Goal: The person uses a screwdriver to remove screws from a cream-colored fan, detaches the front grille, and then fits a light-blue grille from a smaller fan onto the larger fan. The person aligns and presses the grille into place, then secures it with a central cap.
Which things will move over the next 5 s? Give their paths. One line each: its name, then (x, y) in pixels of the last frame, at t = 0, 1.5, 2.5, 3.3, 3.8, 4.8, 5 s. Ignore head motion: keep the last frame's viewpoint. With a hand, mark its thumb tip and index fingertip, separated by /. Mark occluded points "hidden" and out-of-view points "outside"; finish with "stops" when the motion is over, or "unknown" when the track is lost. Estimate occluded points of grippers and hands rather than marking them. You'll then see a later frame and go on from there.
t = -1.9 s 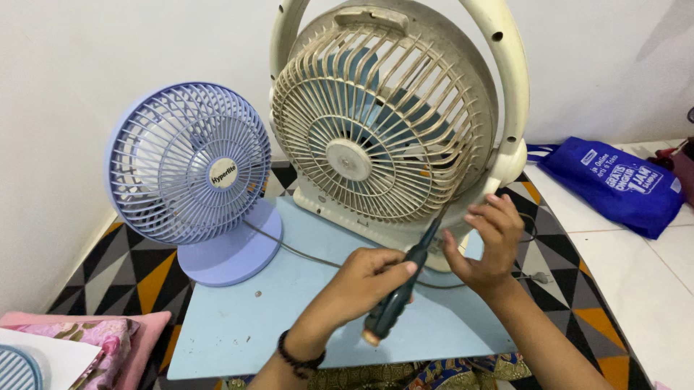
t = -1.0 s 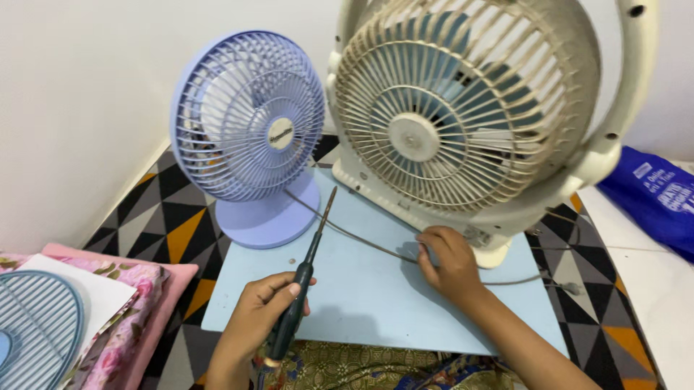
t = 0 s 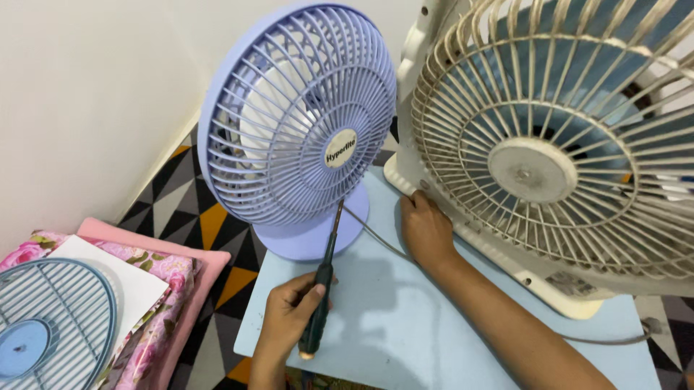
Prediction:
dark green screwdriver: (324, 277) (348, 285) (349, 285) (350, 289) (350, 292) (399, 305) (439, 313)
small metal screw: hidden (399, 212) (398, 216) (402, 217) (399, 222) (466, 239) (530, 254)
left hand: (323, 284)/(333, 278) (343, 308)/(343, 290) (344, 307)/(343, 290) (345, 311)/(346, 295) (343, 312)/(346, 303) (385, 332)/(389, 311) (424, 340)/(429, 318)
right hand: (409, 212)/(409, 209) (406, 217)/(402, 205) (401, 221)/(401, 215) (405, 212)/(406, 215) (408, 215)/(401, 218) (480, 237)/(462, 232) (547, 254)/(527, 246)

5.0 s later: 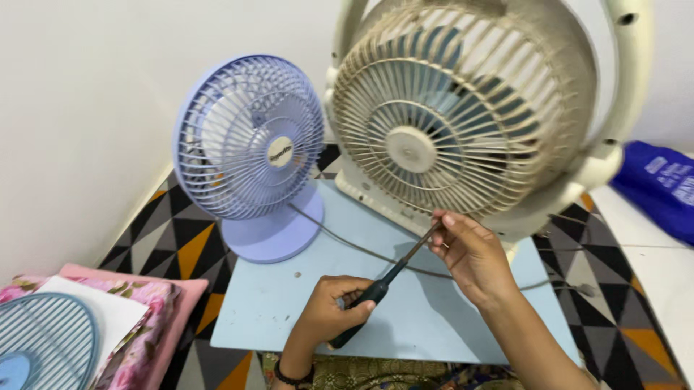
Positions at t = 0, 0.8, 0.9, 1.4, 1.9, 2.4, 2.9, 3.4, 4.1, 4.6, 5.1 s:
dark green screwdriver: (383, 283) (448, 271) (457, 271) (475, 267) (486, 260) (485, 258) (485, 258) (488, 255) (485, 247) (478, 248) (479, 253)
small metal screw: (439, 222) (515, 194) (525, 194) (538, 186) (541, 183) (540, 178) (541, 178) (543, 176) stops
left hand: (372, 305)/(376, 289) (432, 304)/(433, 289) (444, 302)/(442, 283) (469, 298)/(459, 283) (483, 290)/(472, 279) (483, 286)/(471, 277) (483, 286)/(470, 280) (486, 284)/(473, 271) (481, 277)/(462, 272) (486, 280)/(461, 261) (471, 264)/(480, 274)
right hand: (450, 219)/(437, 217) (545, 244)/(541, 232) (581, 232)/(589, 218) (584, 160)/(601, 127) (580, 154)/(584, 131) (583, 155)/(589, 132) (583, 155)/(588, 132) (581, 153)/(587, 131) (524, 226)/(511, 239) (495, 223)/(492, 242) (506, 223)/(487, 231)

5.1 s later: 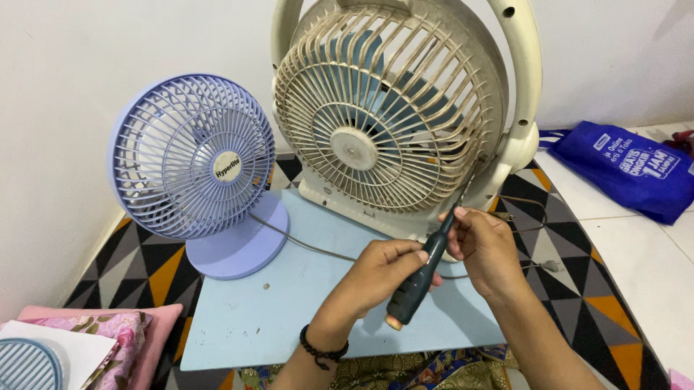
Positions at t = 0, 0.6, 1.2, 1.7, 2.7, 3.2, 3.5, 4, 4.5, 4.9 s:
left hand: (427, 253)/(438, 262) (440, 268)/(442, 261) (431, 247)/(446, 255) (438, 252)/(445, 254) (435, 255)/(446, 254) (442, 243)/(447, 246) (453, 250)/(442, 245) (444, 245)/(453, 257) (449, 259)/(452, 259) (455, 262)/(451, 254)
right hand: (460, 210)/(444, 219) (461, 204)/(461, 219) (465, 204)/(448, 210) (461, 208)/(456, 221) (463, 209)/(455, 219) (469, 208)/(450, 212) (466, 210)/(453, 214) (466, 209)/(453, 214) (477, 208)/(463, 212) (470, 212)/(462, 218)

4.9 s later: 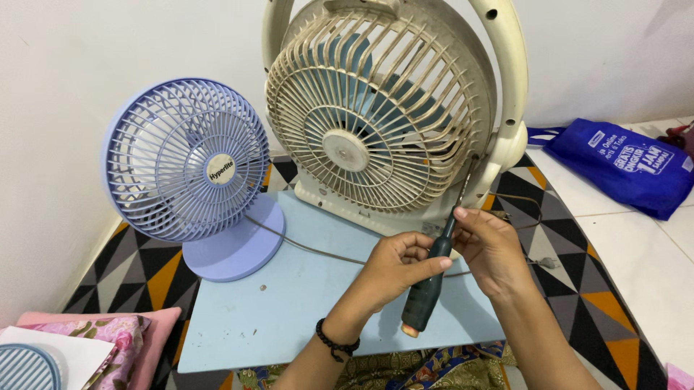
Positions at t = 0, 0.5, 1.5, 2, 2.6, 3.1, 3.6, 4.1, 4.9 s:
dark green screwdriver: (441, 245) (448, 247) (447, 248) (446, 246) (428, 237) (437, 236) (427, 234) (435, 235) (443, 239)
left hand: (448, 262)/(444, 254) (442, 253)/(451, 259) (442, 262)/(451, 267) (444, 264)/(447, 264) (430, 261)/(430, 244) (451, 276)/(421, 237) (425, 272)/(410, 225) (444, 291)/(417, 239) (436, 285)/(429, 240)
right hand: (462, 212)/(455, 218) (470, 209)/(457, 213) (468, 211)/(449, 213) (463, 210)/(454, 220) (454, 209)/(435, 216) (453, 210)/(449, 220) (452, 208)/(437, 214) (453, 207)/(446, 216) (466, 210)/(445, 212)

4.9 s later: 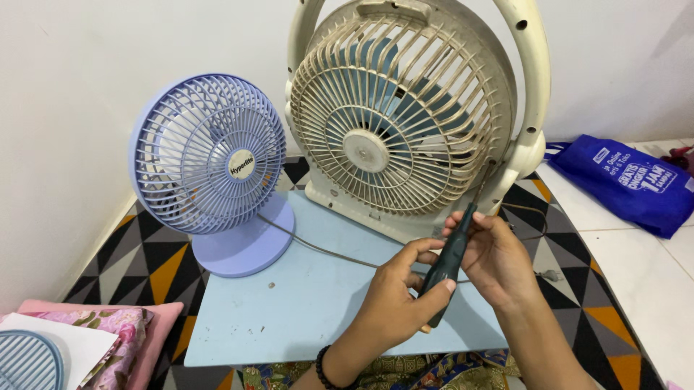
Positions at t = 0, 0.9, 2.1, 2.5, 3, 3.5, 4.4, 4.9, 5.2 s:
dark green screwdriver: (457, 243) (455, 242) (463, 241) (459, 243) (463, 249) (480, 250) (567, 188) (555, 144) (570, 131)
large cream fan: (410, 117) (410, 117) (410, 117) (410, 117) (410, 117) (410, 117) (410, 117) (417, 115) (424, 111)
left hand: (452, 287)/(444, 243) (445, 286)/(444, 255) (466, 316)/(445, 276) (455, 313)/(432, 270) (467, 320)/(439, 271) (446, 313)/(425, 268) (336, 211)/(317, 194) (327, 191)/(310, 184) (328, 187)/(303, 176)
right hand: (479, 215)/(458, 217) (473, 214)/(454, 222) (481, 208)/(471, 218) (480, 208)/(465, 215) (476, 225)/(459, 224) (492, 233)/(476, 229) (514, 185)/(553, 151) (516, 155)/(535, 121) (536, 133)/(547, 120)

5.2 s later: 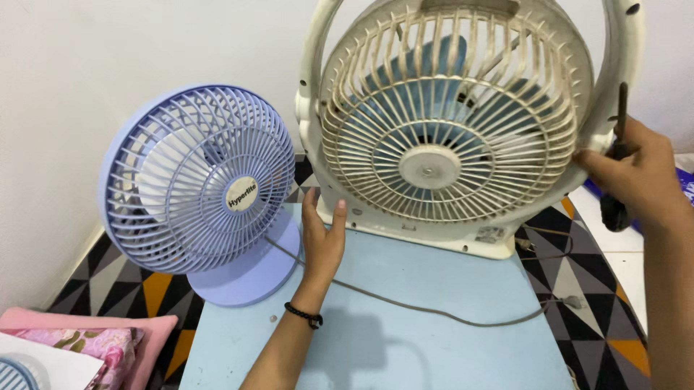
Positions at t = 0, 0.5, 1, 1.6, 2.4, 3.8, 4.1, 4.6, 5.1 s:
dark green screwdriver: (619, 154) (626, 134) (614, 135) (623, 207) (521, 253) (660, 202) (666, 197) (633, 213) (653, 203)
large cream fan: (455, 125) (471, 123) (472, 130) (470, 146) (485, 158) (523, 157) (523, 153) (516, 159) (507, 147)
brown power cord: (568, 238) (568, 238) (568, 238) (568, 238) (568, 238) (441, 277) (462, 313) (463, 366) (416, 361)
left hand: (342, 203)/(313, 188) (347, 190)/(322, 150) (362, 234)/(327, 166) (401, 280)/(332, 200) (460, 282)/(400, 248) (406, 251)/(407, 244) (429, 298)/(432, 293) (487, 389)/(488, 379) (370, 183)/(355, 171)
right hand: (579, 154)/(591, 140) (594, 134)/(599, 131) (584, 121)/(583, 123) (596, 167)/(613, 163) (469, 237)/(517, 194) (579, 211)/(621, 163) (591, 202)/(648, 143) (582, 194)/(678, 163) (600, 191)/(677, 148)

